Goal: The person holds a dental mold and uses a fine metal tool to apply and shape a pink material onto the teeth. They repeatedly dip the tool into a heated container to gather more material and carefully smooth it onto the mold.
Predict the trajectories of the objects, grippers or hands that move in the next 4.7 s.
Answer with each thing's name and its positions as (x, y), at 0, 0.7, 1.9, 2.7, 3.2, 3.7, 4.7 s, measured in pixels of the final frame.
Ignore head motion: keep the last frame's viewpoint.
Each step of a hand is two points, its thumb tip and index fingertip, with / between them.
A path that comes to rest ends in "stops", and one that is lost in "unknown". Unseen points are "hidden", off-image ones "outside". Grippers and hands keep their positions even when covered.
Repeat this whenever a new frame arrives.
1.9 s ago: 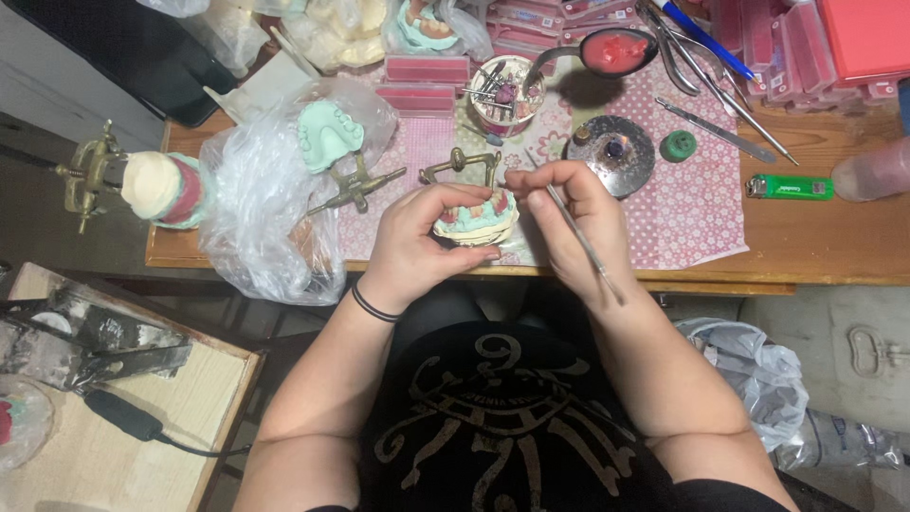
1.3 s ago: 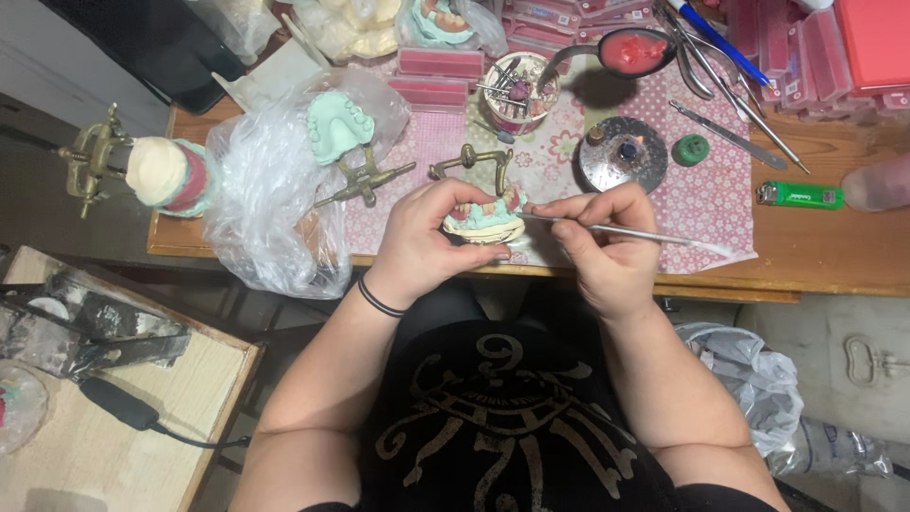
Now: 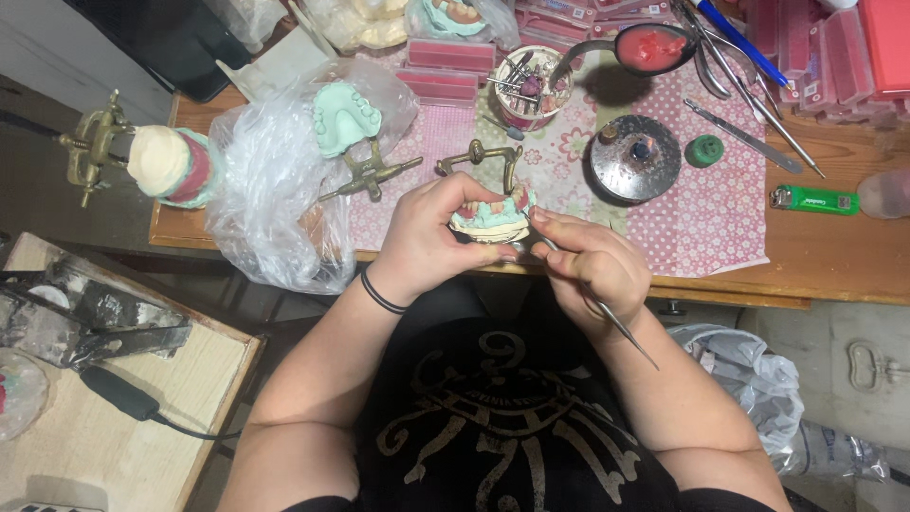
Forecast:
green dental mold on brass articulator: (491, 218) (490, 216) (507, 208) (510, 207) (506, 212) stops
long metal wax carver: (597, 302) (610, 291) (534, 325) (466, 359) (560, 291) (581, 291) (603, 296)
left hand: (517, 257)/(495, 202) (515, 254)/(495, 201) (516, 240)/(500, 195) (506, 240)/(497, 202) (517, 242)/(501, 200) (527, 247)/(507, 200) (528, 244)/(505, 201)
right hand: (527, 245)/(544, 261) (530, 239)/(545, 251) (502, 259)/(512, 269) (484, 257)/(498, 272) (552, 245)/(572, 250) (523, 242)/(549, 258) (524, 241)/(545, 254)

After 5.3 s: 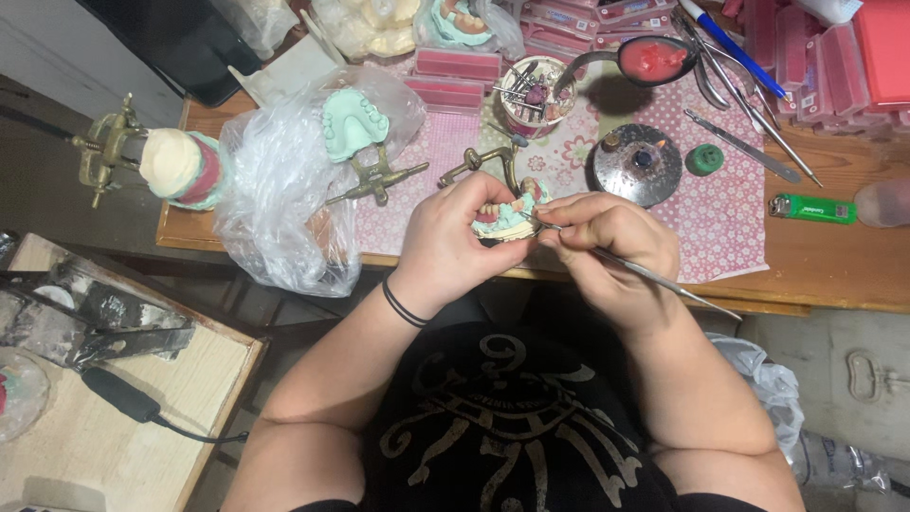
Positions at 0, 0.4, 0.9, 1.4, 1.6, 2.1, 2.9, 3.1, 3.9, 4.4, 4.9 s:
green dental mold on brass articulator: (506, 218) (507, 215) (502, 219) (487, 223) (487, 222) (484, 224) (485, 224) (486, 224) (494, 219) (505, 222) (502, 225)
pink wax denture with teeth: (503, 209) (503, 206) (495, 209) (476, 212) (477, 212) (475, 213) (476, 213) (477, 214) (483, 208) stops
long metal wax carver: (640, 270) (719, 230) (715, 211) stops
left hand: (530, 249)/(509, 206) (524, 254)/(501, 209) (512, 256)/(496, 210) (521, 249)/(476, 154) (517, 254)/(478, 153) (514, 255)/(483, 156) (513, 251)/(479, 161) (515, 252)/(479, 163) (525, 249)/(480, 170) (492, 232)/(499, 203) (484, 228)/(489, 210)
right hand: (542, 230)/(564, 242) (697, 230)/(714, 229) (687, 222)/(683, 233) (508, 219)/(514, 191) (509, 222)/(509, 189) (505, 224)/(507, 185) (506, 223)/(502, 186) (506, 224)/(501, 185) (561, 215)/(561, 204) (528, 203)/(516, 187) (524, 213)/(525, 199)

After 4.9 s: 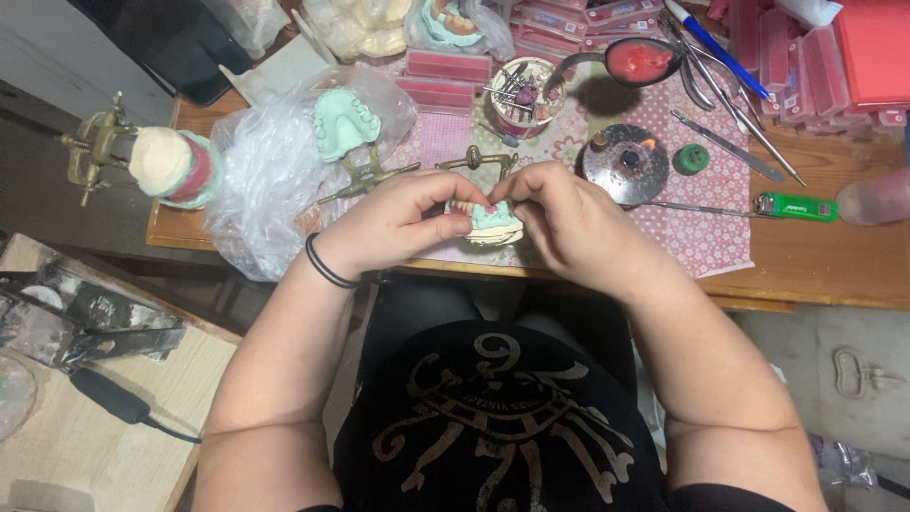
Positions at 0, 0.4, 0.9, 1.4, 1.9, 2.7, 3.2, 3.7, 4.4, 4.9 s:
green dental mold on brass articulator: (493, 222) (497, 226) (474, 222) (425, 177) (417, 161) stops
pink wax denture with teeth: (481, 206) (487, 204) (440, 198) (425, 182) (462, 193) (520, 154) (524, 166) (523, 168) (518, 162) (516, 171)
left hand: (476, 225)/(481, 207) (483, 235)/(478, 217) (459, 252)/(435, 220) (446, 214)/(430, 198) (460, 209)/(454, 181) (514, 169)/(521, 153) (513, 177)/(518, 164) (500, 186)/(516, 175) (504, 175)/(514, 164) (512, 181)/(516, 175)
right hand: (516, 210)/(517, 196) (519, 200)/(523, 187) (460, 259)/(506, 211) (539, 231)/(533, 228) (526, 191)/(526, 176) (561, 204)/(564, 171) (563, 183)/(553, 164) (561, 186)/(551, 175) (543, 209)/(536, 184) (524, 192)/(524, 176)

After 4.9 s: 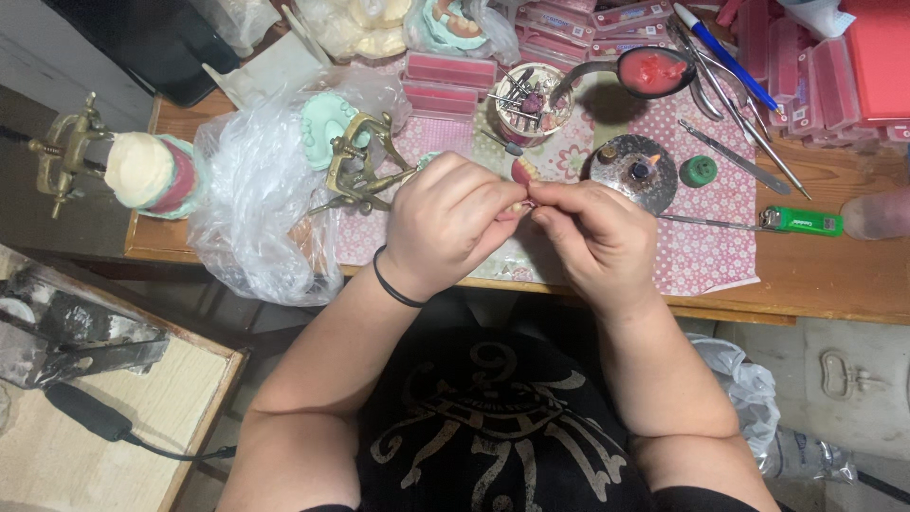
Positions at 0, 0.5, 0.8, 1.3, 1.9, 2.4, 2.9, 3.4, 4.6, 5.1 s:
pink wax denture with teeth: (523, 189) (515, 209) (516, 213) (520, 209) (525, 222) (522, 223) (525, 238) (516, 237) (530, 228) (532, 216)
left hand: (520, 200)/(524, 194) (517, 207)/(515, 199) (525, 219)/(517, 206) (527, 225)/(528, 194) (536, 220)/(533, 195) (540, 230)/(539, 199) (540, 238)/(538, 228) (532, 236)/(530, 228) (523, 248)/(519, 242) (518, 241)/(515, 218)
right hand: (531, 210)/(531, 193) (544, 206)/(535, 194) (540, 214)/(539, 207) (547, 216)/(540, 210) (554, 222)/(547, 216) (551, 229)/(547, 224) (540, 241)/(538, 233) (540, 234)/(529, 231) (545, 213)/(541, 186) (553, 199)/(545, 175)

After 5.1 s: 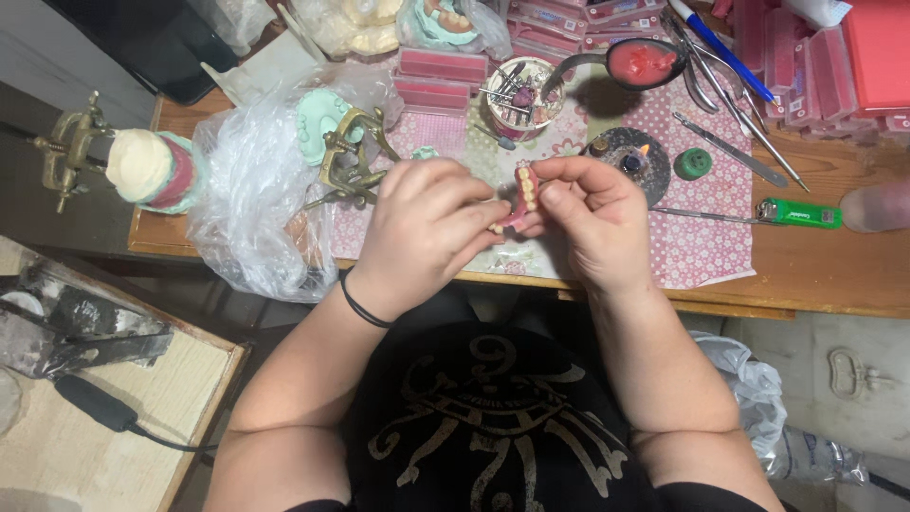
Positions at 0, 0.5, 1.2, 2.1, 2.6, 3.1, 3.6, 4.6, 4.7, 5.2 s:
pink wax denture with teeth: (522, 208) (502, 190) (514, 197) (525, 202) (419, 148) (170, 185) (316, 137) (458, 98) (445, 109) (428, 133)
left hand: (506, 231)/(503, 209) (495, 222)/(490, 190) (518, 214)/(510, 198) (520, 223)/(516, 213) (426, 162)/(426, 152) (176, 203)/(155, 194) (323, 152)/(320, 135) (468, 144)/(462, 113) (459, 157)/(447, 130) (448, 173)/(441, 150)
right hand: (543, 191)/(536, 168) (529, 195)/(529, 149) (526, 192)/(539, 173) (558, 193)/(559, 182) (841, 221)/(846, 221) (713, 176)/(704, 165) (803, 232)/(781, 219) (647, 249)/(634, 252) (518, 294)/(534, 234) (453, 275)/(446, 229)

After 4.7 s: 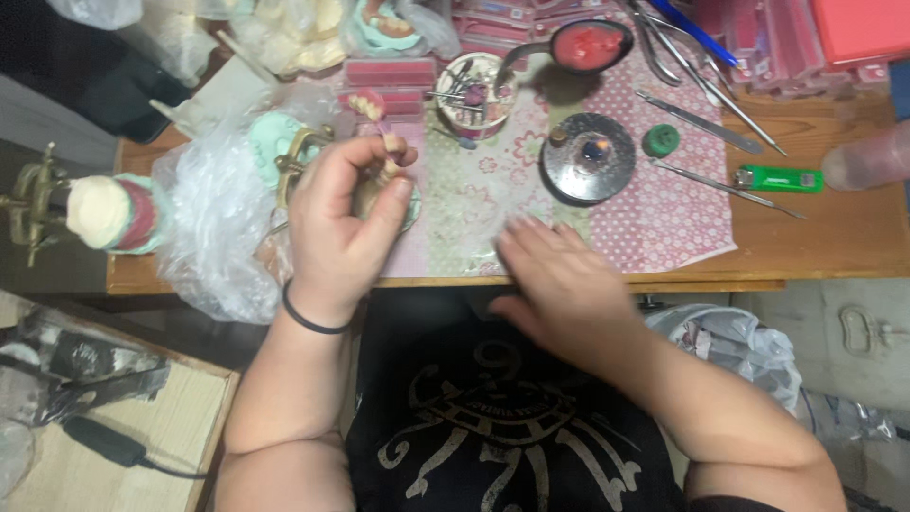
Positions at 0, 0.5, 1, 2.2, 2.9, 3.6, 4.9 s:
pink wax denture with teeth: (381, 131) (371, 155) (375, 158) (531, 162) (538, 169) (542, 174) (523, 166)
slim pointed metal wax spatula: (739, 114) (739, 114) (739, 114) (716, 82) (736, 176) (684, 161) (673, 50)
left hand: (403, 179)/(388, 151) (398, 193)/(389, 169) (398, 193)/(389, 161) (531, 204)/(533, 167) (531, 203)/(535, 169) (532, 210)/(533, 180) (517, 204)/(511, 182)
right hand: (494, 303)/(501, 241) (425, 291)/(410, 246) (608, 304)/(593, 288) (760, 125)/(765, 117) (702, 167)/(701, 143) (721, 150)/(689, 153) (714, 56)/(701, 51)

